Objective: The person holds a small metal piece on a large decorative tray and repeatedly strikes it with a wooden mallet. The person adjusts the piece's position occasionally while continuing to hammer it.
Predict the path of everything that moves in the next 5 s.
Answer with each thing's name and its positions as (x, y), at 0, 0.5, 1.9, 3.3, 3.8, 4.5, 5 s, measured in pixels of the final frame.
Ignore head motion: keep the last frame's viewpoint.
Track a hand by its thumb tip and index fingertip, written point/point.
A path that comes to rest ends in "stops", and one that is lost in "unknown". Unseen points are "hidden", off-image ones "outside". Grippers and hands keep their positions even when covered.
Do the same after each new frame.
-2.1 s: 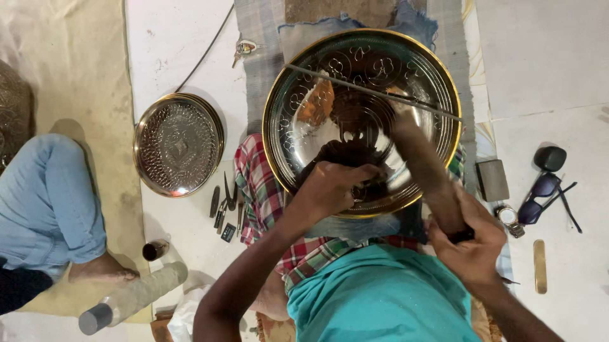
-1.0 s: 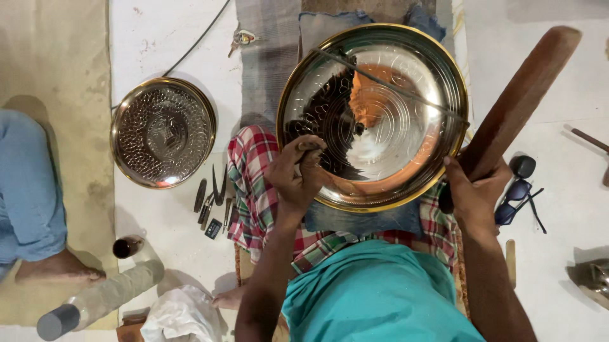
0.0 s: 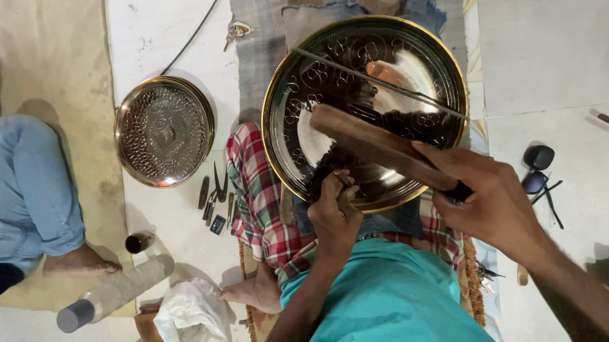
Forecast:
wooden mallet: (388, 150) (351, 167) (436, 200) (409, 162) (427, 209) (448, 185) (392, 161)
small metal punch: (345, 182) (342, 190) (378, 189) (362, 177) (371, 190) (375, 181) (351, 178)
left hand: (342, 191)/(343, 170) (344, 196)/(339, 183) (369, 199)/(385, 186) (344, 195)/(363, 175) (358, 193)/(382, 182) (362, 191)/(382, 176) (348, 194)/(354, 167)
right hand: (440, 197)/(420, 141) (430, 185)/(376, 150) (432, 251)/(451, 208) (434, 216)/(434, 163) (419, 251)/(443, 217) (435, 225)/(460, 190) (434, 203)/(419, 157)

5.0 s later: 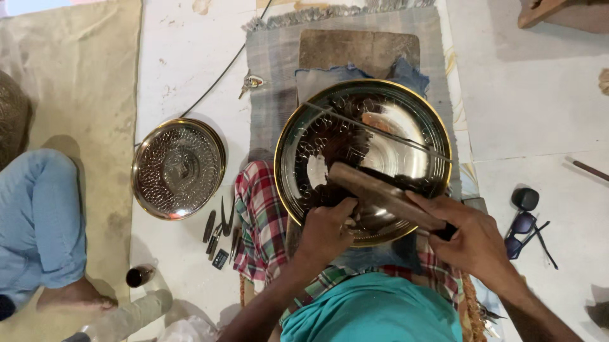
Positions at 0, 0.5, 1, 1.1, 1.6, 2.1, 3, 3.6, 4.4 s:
wooden mallet: (390, 199) (363, 172) (397, 160) (393, 161) (343, 178) (340, 183) (357, 188) (342, 191) (384, 200)
small metal punch: (352, 215) (339, 213) (327, 212) (330, 211) (335, 217) (340, 216) (340, 217) (342, 220) (356, 221)
left hand: (349, 230)/(354, 204) (343, 224)/(339, 203) (334, 221)/(331, 205) (333, 225)/(334, 207) (343, 231)/(334, 211) (344, 234)/(341, 210) (333, 228)/(339, 211) (339, 230)/(340, 212) (348, 235)/(363, 212)
right hand: (431, 241)/(415, 197) (418, 209)/(387, 160) (414, 217)/(410, 169) (414, 215)/(411, 166) (402, 208)/(358, 160) (394, 211)/(353, 162) (408, 223)/(380, 176) (394, 225)/(358, 175) (436, 247)/(411, 193)

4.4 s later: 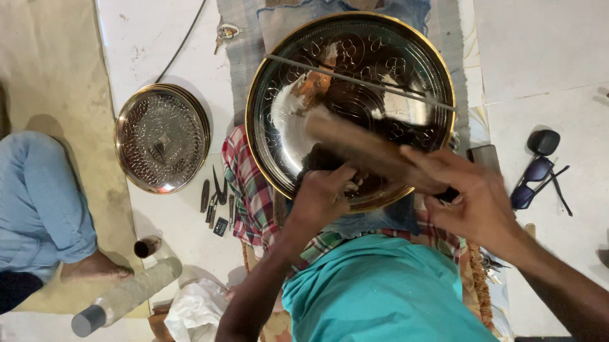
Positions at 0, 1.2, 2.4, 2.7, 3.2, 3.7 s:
wooden mallet: (381, 157) (440, 207) (359, 157) (477, 150) (466, 180) (365, 133)
small metal punch: (353, 181) (373, 186) (339, 181) (300, 176) (349, 157) (344, 159)
left hand: (345, 196)/(360, 171) (365, 190)/(384, 178) (335, 186)/(334, 167) (312, 178)/(301, 170) (342, 171)/(348, 148) (342, 174)/(342, 149)
right hand: (438, 203)/(410, 148) (430, 252)/(457, 218) (439, 189)/(396, 141) (440, 200)/(448, 193) (443, 228)/(451, 210) (436, 181)/(406, 123)

